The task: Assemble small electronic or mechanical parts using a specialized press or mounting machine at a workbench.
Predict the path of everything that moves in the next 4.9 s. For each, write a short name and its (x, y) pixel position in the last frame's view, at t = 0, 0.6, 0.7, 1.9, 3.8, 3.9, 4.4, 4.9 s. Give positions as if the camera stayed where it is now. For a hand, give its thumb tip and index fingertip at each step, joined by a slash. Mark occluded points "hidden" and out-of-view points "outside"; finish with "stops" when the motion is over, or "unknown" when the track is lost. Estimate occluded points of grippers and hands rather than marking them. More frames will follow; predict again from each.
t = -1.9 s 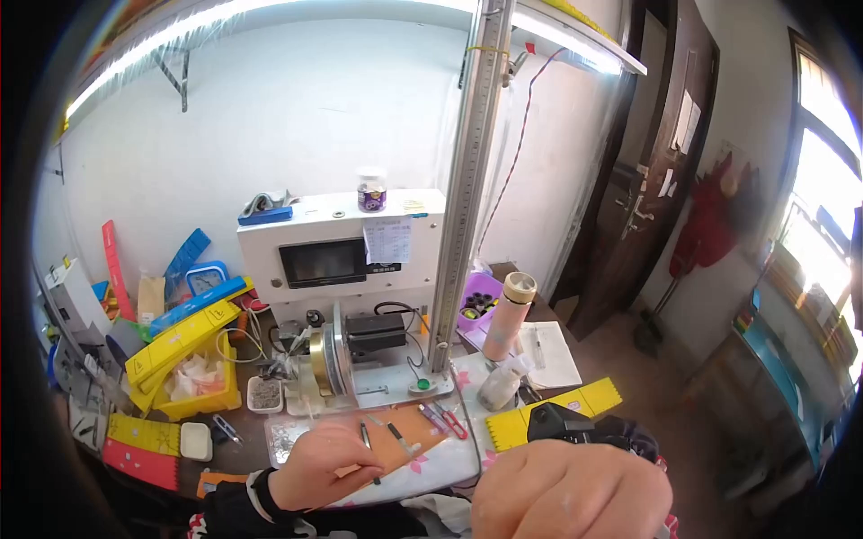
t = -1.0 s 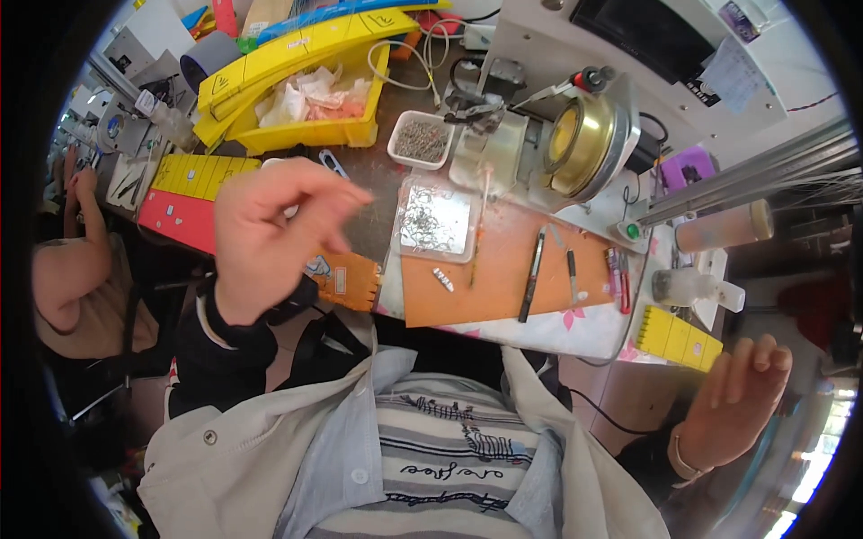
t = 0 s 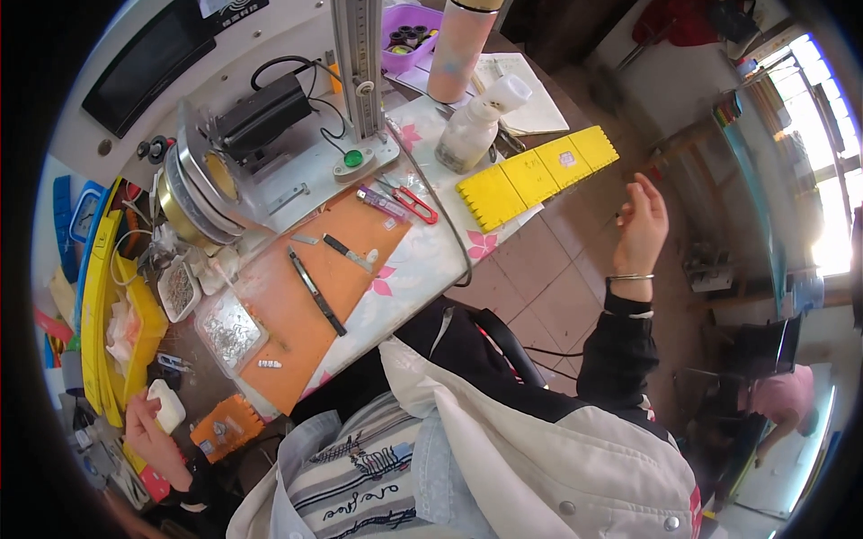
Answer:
left hand: (139, 400)/(142, 389) (430, 328)/(448, 287) (436, 321)/(454, 279) (311, 410)/(309, 283) (539, 248)/(534, 164) (584, 310)/(570, 121) (288, 258)/(328, 230) (310, 271)/(341, 263)
right hand: (635, 185)/(635, 177) (558, 201)/(561, 200) (556, 200)/(560, 200) (575, 193)/(580, 186) unknown

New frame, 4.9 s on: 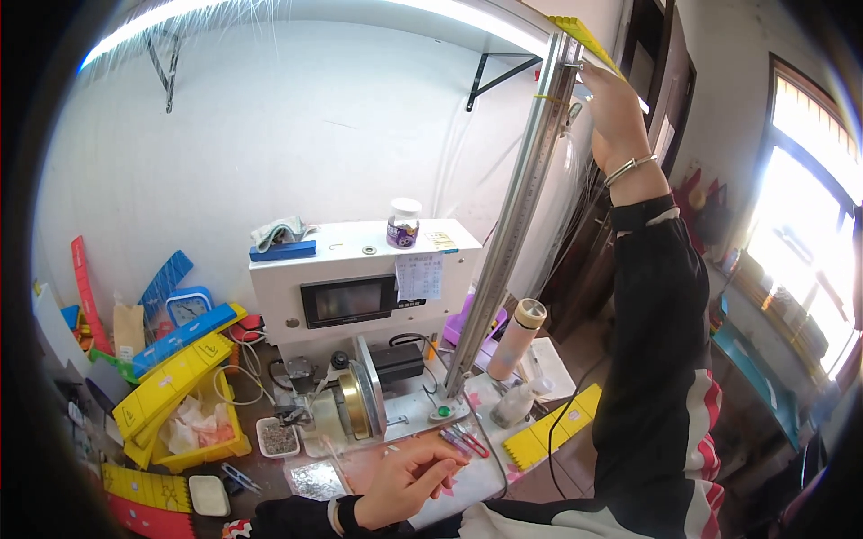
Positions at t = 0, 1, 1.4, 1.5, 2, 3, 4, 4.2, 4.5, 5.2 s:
left hand: (451, 464)/(465, 464) (476, 525)/(480, 517) outside/(475, 524) (465, 538)/(473, 510) outside/(485, 509) outside outside outside outside outside
right hand: (583, 65)/(571, 64) outside outside outside unknown

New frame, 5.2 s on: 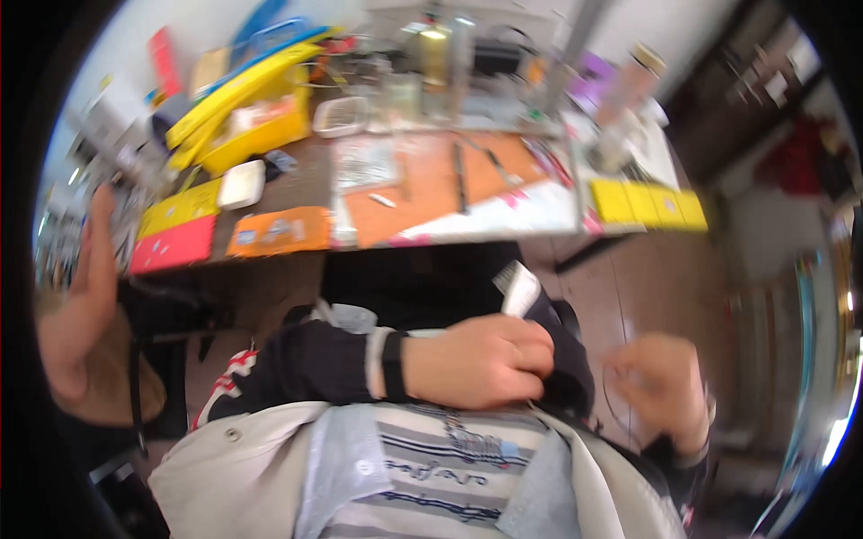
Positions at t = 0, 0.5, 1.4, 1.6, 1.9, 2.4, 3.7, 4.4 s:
left hand: (518, 401)/(526, 392) (519, 401)/(518, 383) (532, 395)/(535, 378) (532, 394)/(538, 378) (538, 394)/(538, 376) (541, 397)/(541, 380) (546, 390)/(539, 373) (549, 389)/(543, 371)
right hand: (616, 371)/(610, 353) (553, 366)/(552, 364) (556, 388)/(557, 389) (559, 368)/(557, 360) (531, 362)/(527, 358) (532, 355)/(532, 352) (576, 296)/(578, 292) (580, 288)/(582, 282)

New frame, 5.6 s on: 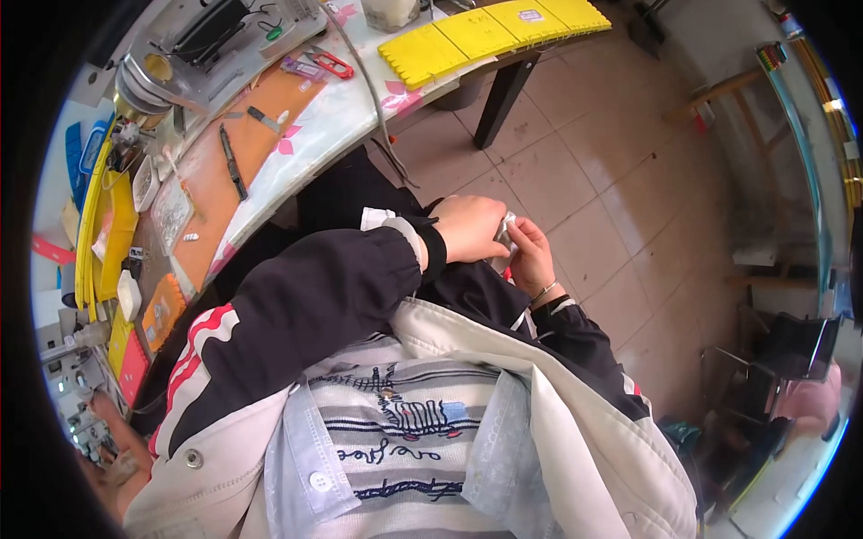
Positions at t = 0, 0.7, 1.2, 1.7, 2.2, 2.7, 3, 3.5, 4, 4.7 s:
white paper tissue: (507, 229) (516, 223) (519, 218) (552, 148) (443, 190) (333, 217) (233, 264) (220, 290) hidden hidden
left hand: (498, 242)/(492, 219) (505, 234)/(506, 219) (513, 229)/(502, 220) (557, 160)/(551, 194) (402, 149)/(426, 121) (322, 232)/(319, 161) (238, 301)/(230, 181) (224, 353)/(158, 253) unknown
right hand: (510, 224)/(506, 223) (477, 243)/(473, 239) (470, 253)/(467, 242) (465, 265)/(467, 258) (496, 275)/(499, 275) (499, 274)/(498, 272) (511, 252)/(508, 247) (260, 238)/(270, 193) unknown

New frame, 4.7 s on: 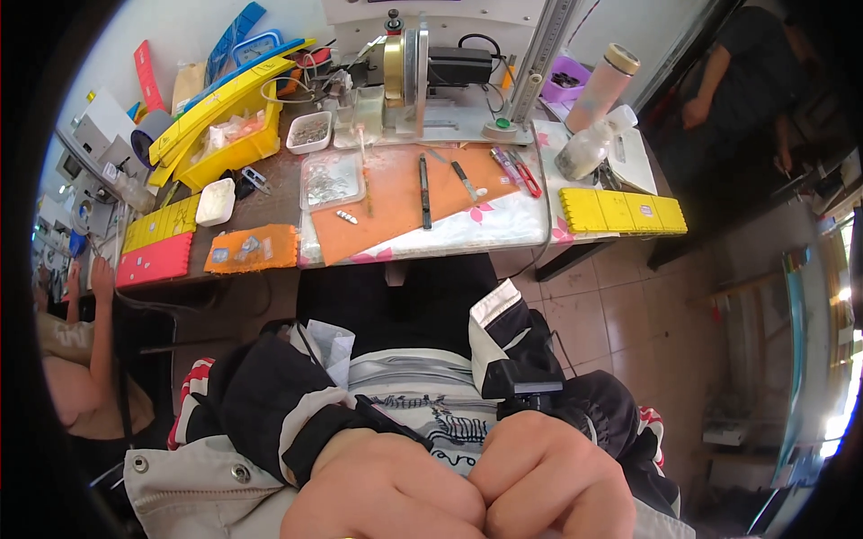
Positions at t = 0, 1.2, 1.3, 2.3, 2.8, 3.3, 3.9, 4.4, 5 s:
white paper tissue: hidden hidden hidden hidden hidden hidden hidden (437, 483) (418, 287)
left hand: outside outside outside outside outside (465, 493)/(382, 515) (481, 492)/(419, 529) (466, 481)/(425, 501) (356, 297)/(373, 270)

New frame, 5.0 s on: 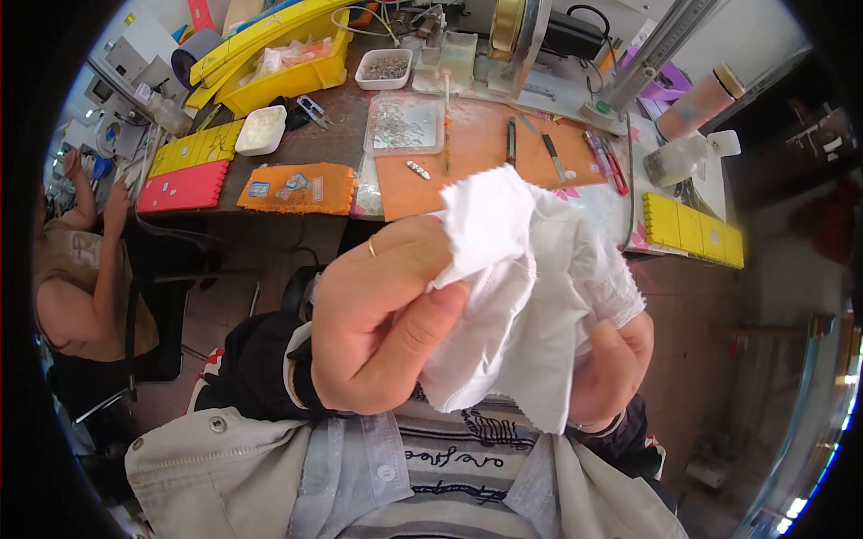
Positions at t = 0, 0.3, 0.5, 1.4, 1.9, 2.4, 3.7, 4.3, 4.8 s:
white paper tissue: (529, 290) (508, 262) (512, 265) (507, 307) (498, 340) (620, 501) (563, 531) (550, 534) (586, 522)
left hand: (454, 292)/(480, 259) (379, 258)/(417, 215) (365, 255)/(408, 220) (362, 312)/(413, 234) (343, 353)/(374, 353) outside outside outside outside
right hand: (583, 322)/(557, 256) (635, 307)/(629, 251) (656, 282)/(651, 250) (622, 345)/(649, 278) (691, 354)/(656, 345) outside outside outside outside

